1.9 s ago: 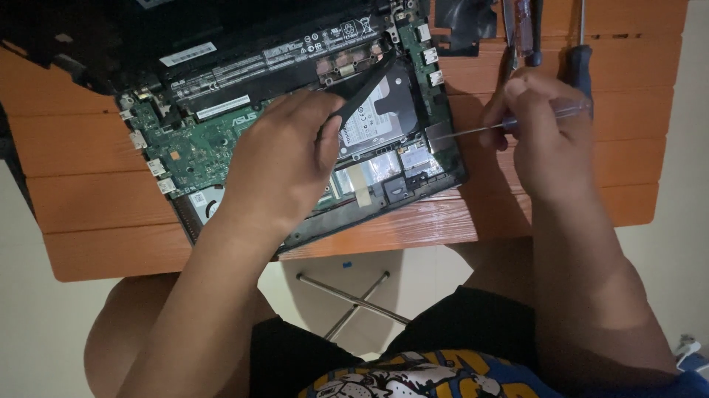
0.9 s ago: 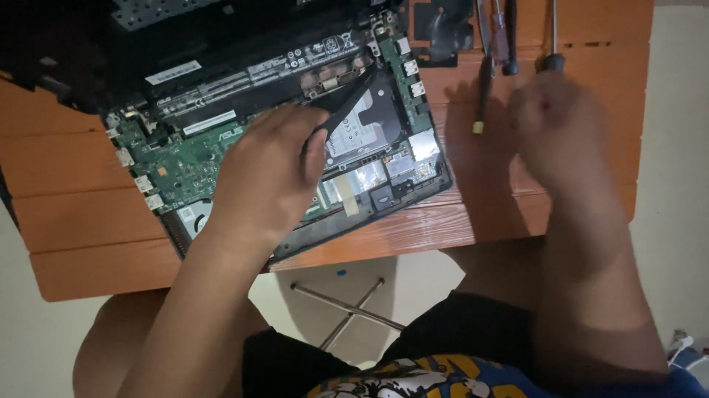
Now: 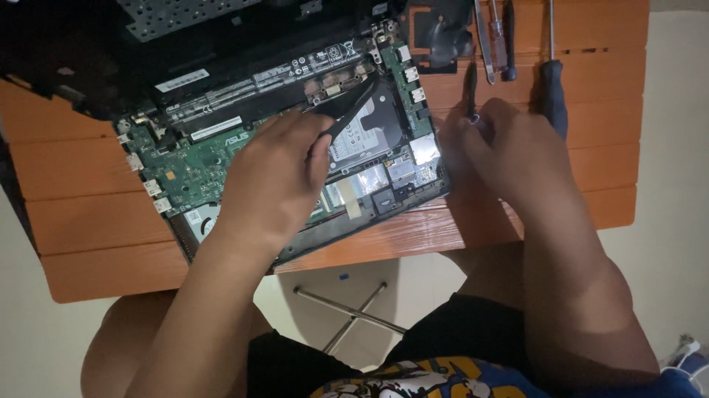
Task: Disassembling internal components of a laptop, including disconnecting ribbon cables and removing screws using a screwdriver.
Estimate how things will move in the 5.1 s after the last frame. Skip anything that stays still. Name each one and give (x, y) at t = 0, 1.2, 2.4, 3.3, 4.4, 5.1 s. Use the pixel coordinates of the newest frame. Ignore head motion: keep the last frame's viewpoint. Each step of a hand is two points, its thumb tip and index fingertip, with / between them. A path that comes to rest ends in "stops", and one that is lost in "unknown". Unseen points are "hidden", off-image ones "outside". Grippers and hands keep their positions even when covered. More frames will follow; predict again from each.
black screwdriver with yellow cap: (471, 86) (469, 66) stops
black hard drive cover flap with labels: (349, 108) (348, 110) (356, 117) (368, 131) stops
left hand: (324, 140)/(330, 123) (326, 140)/(330, 124) (388, 181)/(388, 169) outside/(403, 313) unknown
right hand: (463, 120)/(480, 144) (478, 84)/(492, 85) (425, 126)/(403, 147) (425, 156)/(423, 181) (429, 157)/(430, 186) (431, 153)/(423, 174)

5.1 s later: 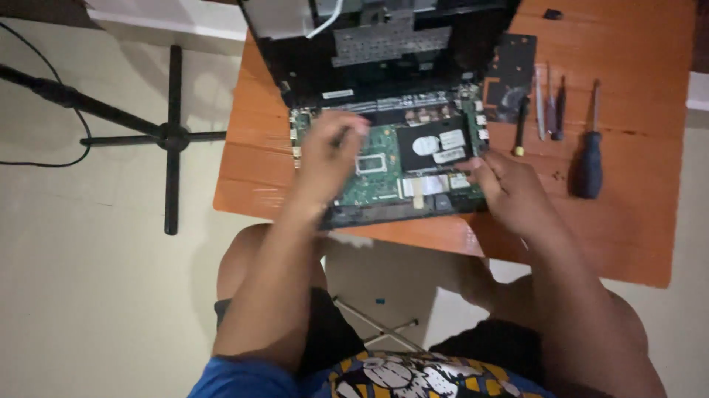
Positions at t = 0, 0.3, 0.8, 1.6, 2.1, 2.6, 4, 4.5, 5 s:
purple-handled precision screwdriver: hidden hidden hidden (498, 132) (493, 147) (480, 153) (479, 159) (480, 159) (494, 145)
black hard drive cover flap with labels: (433, 146) (436, 143) (435, 141) (425, 133) (422, 122) (418, 124) (420, 128) (421, 129) (421, 123)
left hand: (360, 128)/(367, 129) (430, 177)/(426, 140) (423, 171)/(422, 150) (406, 153)/(417, 131) (399, 145)/(414, 114) (397, 144)/(408, 118) (402, 146)/(413, 129) (403, 147)/(414, 130) (398, 143)/(408, 123)
right hand: (474, 161)/(467, 181) (471, 158)/(456, 162) (467, 167)/(464, 173) (510, 134)/(515, 128) (528, 135)/(517, 138) (499, 141)/(485, 149) (499, 148)/(484, 157) (502, 148)/(487, 157) (508, 135)/(498, 139)

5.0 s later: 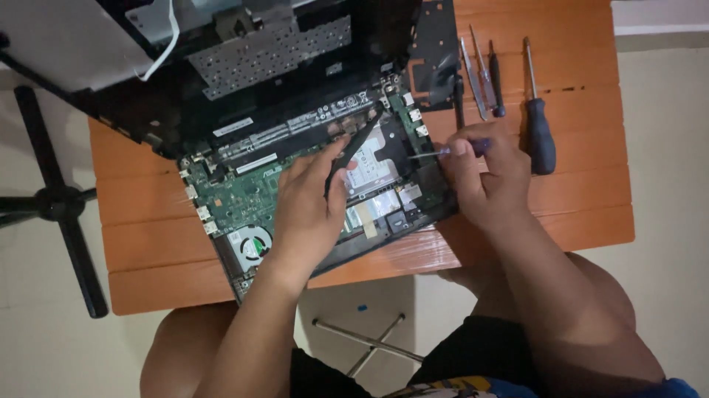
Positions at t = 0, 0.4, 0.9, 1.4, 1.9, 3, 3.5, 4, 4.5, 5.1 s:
purple-handled precision screwdriver: (449, 150) (451, 142) (448, 145) (444, 151) (439, 160) (441, 159) (452, 152) (447, 154) (439, 165) (436, 171)
right hand: (463, 136)/(451, 142) (455, 135)/(447, 133) (438, 141)/(429, 134) (429, 148)/(425, 136) (423, 153)/(420, 143) (430, 152)/(420, 149) (440, 150)/(432, 146) (464, 142)/(449, 143) (451, 154)/(440, 158) (450, 156)/(436, 164)

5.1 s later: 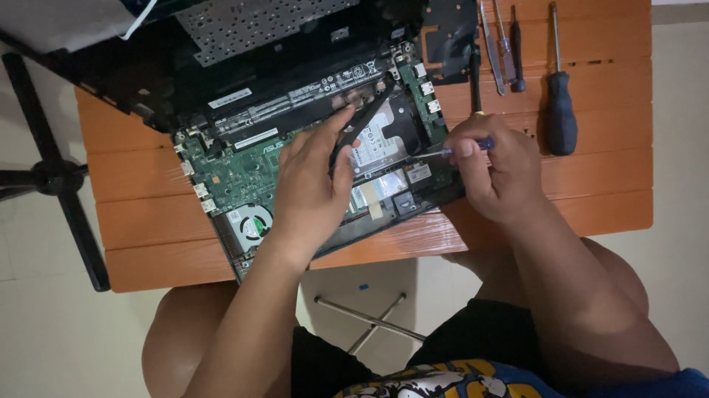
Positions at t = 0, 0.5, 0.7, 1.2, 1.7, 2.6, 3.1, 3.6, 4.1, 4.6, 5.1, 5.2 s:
purple-handled precision screwdriver: (449, 151) (416, 171) (415, 172) (411, 175) (420, 181) (384, 176) (399, 163) (470, 114) (542, 64) (470, 105) (456, 111) (455, 110)
black hard drive cover flap with labels: (362, 116) (364, 119) (364, 119) (365, 120) (372, 132) (374, 123) (374, 123) (374, 137) (378, 135) (361, 110) stops
left hand: (341, 150)/(349, 109) (344, 152)/(351, 112) (345, 153)/(352, 112) (348, 154)/(353, 112) (373, 163)/(367, 119) (403, 181)/(405, 168) (380, 162)/(391, 143) (364, 180)/(365, 181) (370, 175)/(368, 160) (332, 147)/(343, 102) (330, 141)/(338, 127) (330, 141)/(335, 128)
right hand: (465, 135)/(448, 144) (428, 163)/(413, 160) (430, 161)/(413, 158) (426, 169)/(414, 166) (416, 178)/(404, 174) (393, 176)/(392, 168) (394, 170)/(397, 158) (488, 96)/(487, 100) (571, 65)/(570, 64) (487, 95)/(485, 89) (471, 110)/(462, 101) (468, 110)/(462, 99)

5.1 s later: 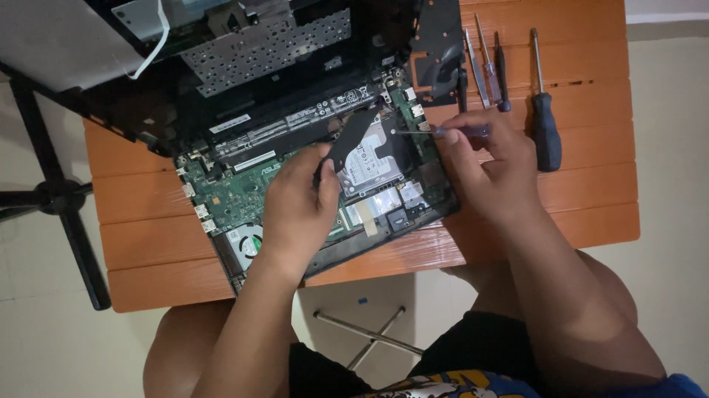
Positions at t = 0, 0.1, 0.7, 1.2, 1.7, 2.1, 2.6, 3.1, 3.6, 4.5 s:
purple-handled precision screwdriver: (442, 132) (441, 131) (480, 135) (473, 168) (474, 161) (449, 183) (466, 165) (479, 94) (446, 111) (420, 180)
black hard drive cover flap with labels: (351, 135) (352, 134) (365, 148) (370, 155) stops
left hand: (324, 161)/(331, 147) (324, 162)/(329, 148) (347, 180)/(354, 167) (369, 188)/(367, 186) (360, 178)/(339, 140) (358, 174)/(318, 123) (223, 152)/(145, 145) (233, 164)/(154, 147) (230, 161)/(157, 153) (141, 137)/(175, 130)
right hand: (456, 131)/(448, 122) (454, 130)/(448, 121) (495, 127)/(483, 130) (503, 125)/(458, 168) (518, 112)/(472, 146) (466, 113)/(443, 161) (498, 104)/(470, 140) (478, 117)/(472, 91) (438, 142)/(440, 117) (387, 169)/(426, 129)

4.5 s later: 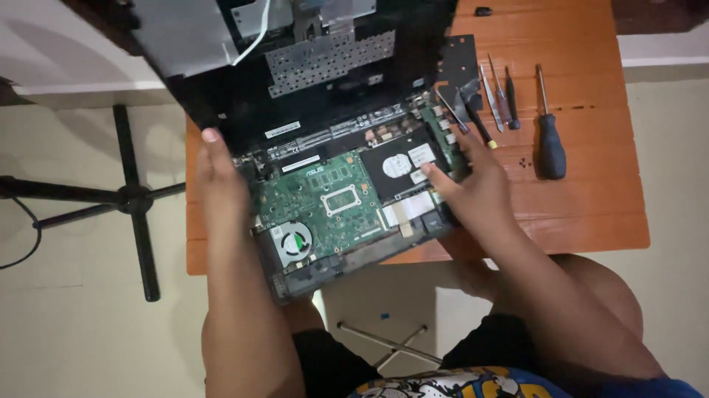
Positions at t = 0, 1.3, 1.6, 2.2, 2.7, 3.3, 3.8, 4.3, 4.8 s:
open ASUS laptop: (346, 157) (349, 205) (351, 198) (347, 193) (336, 200) (338, 200) (337, 206) (337, 216) (337, 214)
black hard drive cover flap with labels: (402, 164) (404, 207) (406, 208) (403, 205) (395, 210) (402, 210) (399, 214) (407, 216) (407, 216)
left hand: (211, 122)/(228, 134) (198, 187)/(212, 199) (197, 195)/(204, 198) (189, 188)/(206, 187) (183, 175)/(200, 182) (236, 177)/(196, 189) (392, 247)/(363, 226) (429, 271)/(402, 213) (425, 274)/(402, 214)
right hand: (419, 168)/(452, 132) (433, 204)/(452, 161) (436, 208)/(453, 160) (432, 205)/(451, 157) (422, 216)/(444, 169) (423, 220)/(449, 170) (424, 214)/(450, 171) (458, 191)/(471, 167) (507, 167)/(510, 154)

